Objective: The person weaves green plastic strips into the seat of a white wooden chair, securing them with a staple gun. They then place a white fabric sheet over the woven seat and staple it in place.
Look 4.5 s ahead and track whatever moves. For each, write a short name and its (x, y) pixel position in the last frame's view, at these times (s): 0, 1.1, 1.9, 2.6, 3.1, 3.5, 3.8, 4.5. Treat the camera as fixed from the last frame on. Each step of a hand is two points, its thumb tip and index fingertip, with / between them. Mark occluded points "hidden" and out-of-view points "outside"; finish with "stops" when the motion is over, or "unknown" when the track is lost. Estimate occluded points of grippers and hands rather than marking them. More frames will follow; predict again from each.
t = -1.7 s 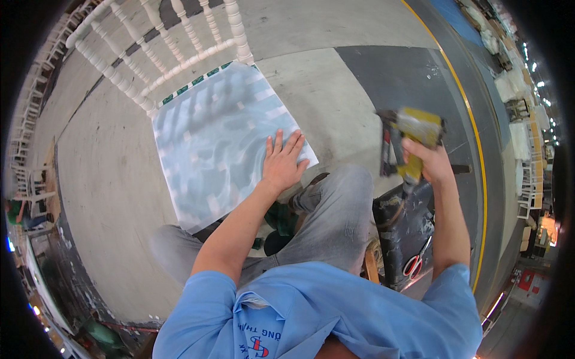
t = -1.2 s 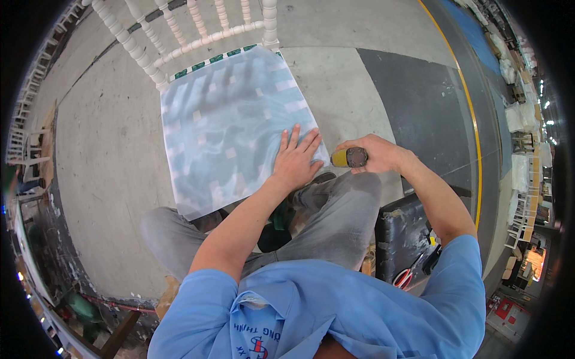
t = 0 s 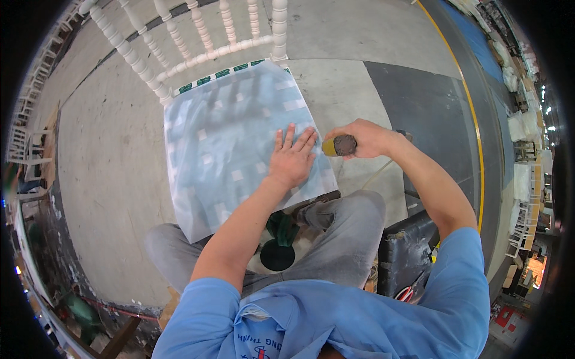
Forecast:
yellow pneumatic staple gun: (341, 145) (333, 109) (334, 87) (323, 78) (307, 72) (309, 62) (305, 60) (372, 86)
left hand: (313, 155)/(314, 132) (302, 124)/(301, 104) (265, 76)/(261, 61) (284, 86)/(288, 75) (285, 86)/(289, 76) (282, 83)/(283, 68) (280, 81)/(282, 68) (210, 117)/(202, 104)
right hand: (347, 158)/(327, 138) (338, 125)/(317, 103) (337, 105)/(319, 80) (326, 95)/(314, 76) (314, 86)/(301, 74) (307, 77)/(304, 66) (300, 73)/(299, 63) (359, 83)/(361, 79)

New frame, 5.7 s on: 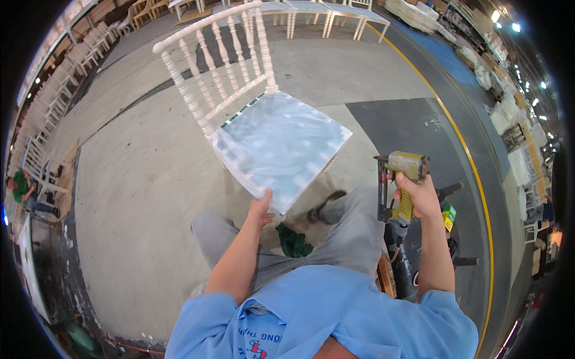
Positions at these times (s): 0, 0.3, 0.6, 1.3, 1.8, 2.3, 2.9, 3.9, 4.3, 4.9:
yellow pneumatic staple gun: (402, 180) (390, 163) (377, 128) (362, 136) (352, 145) (347, 155) (333, 168) (320, 192) (307, 195) (445, 160)
left hand: (273, 187)/(269, 199) (279, 202)/(275, 211) (273, 205)/(273, 210) (273, 211)/(275, 214) (273, 211)/(275, 214) (274, 212)/(276, 213) (276, 212)/(277, 214) (279, 212)/(280, 214) (279, 212)/(279, 214) (267, 209)/(268, 212)
right hand: (396, 174)/(393, 166) (383, 155)/(383, 156) (366, 125)/(369, 126) (351, 139)/(354, 139) (339, 149)/(343, 150) (334, 158)/(338, 158) (321, 171)/(325, 171) (306, 197)/(311, 195) (296, 200)/(301, 198) (446, 148)/(438, 149)

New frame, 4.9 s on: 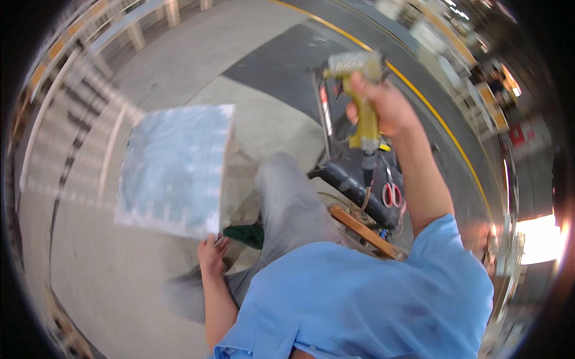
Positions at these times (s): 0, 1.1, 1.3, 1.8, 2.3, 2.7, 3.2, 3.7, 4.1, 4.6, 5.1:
yellow pneumatic staple gun: (355, 90) (370, 161) stops
white fabric sheet: (178, 169) (179, 175) (178, 170) (171, 181) stops
white wooden chair with green woven seat: (121, 162) (121, 162) (121, 158) (114, 184) (127, 228) (128, 228) (124, 227) stops
left hand: (209, 231)/(213, 230) (156, 222)/(155, 231) (150, 203)/(155, 205) (152, 219)/(156, 214) (185, 229)/(195, 224) (206, 249)/(210, 250) (158, 254)/(162, 256) (162, 256)/(164, 256) (159, 255)/(161, 255) (164, 254)/(168, 258) (157, 251)/(166, 255)
right hand: (350, 74)/(341, 78) (329, 134)/(327, 127) (225, 176)/(235, 171) (214, 173)/(215, 170) (219, 151)/(219, 147) (240, 165)/(242, 160) (237, 167)/(239, 160) (235, 165)/(237, 164) (234, 165)/(238, 165) (233, 165)/(238, 165) (230, 167)/(238, 167)

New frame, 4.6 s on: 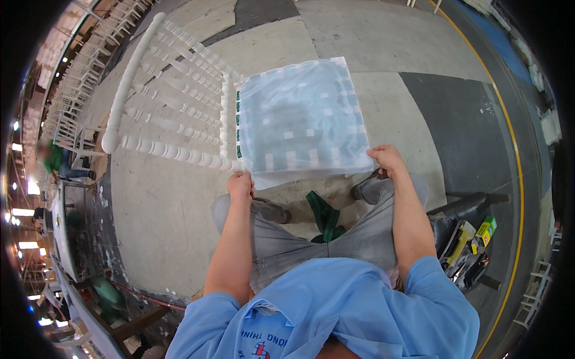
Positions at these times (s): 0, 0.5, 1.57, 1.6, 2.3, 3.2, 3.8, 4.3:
left hand: (249, 169)/(250, 174) (245, 161)/(249, 171) (236, 156)/(235, 153) (236, 156)/(234, 153) (235, 153)/(237, 153) (248, 162)/(234, 146) (356, 167)/(357, 151) (354, 157)/(356, 153)

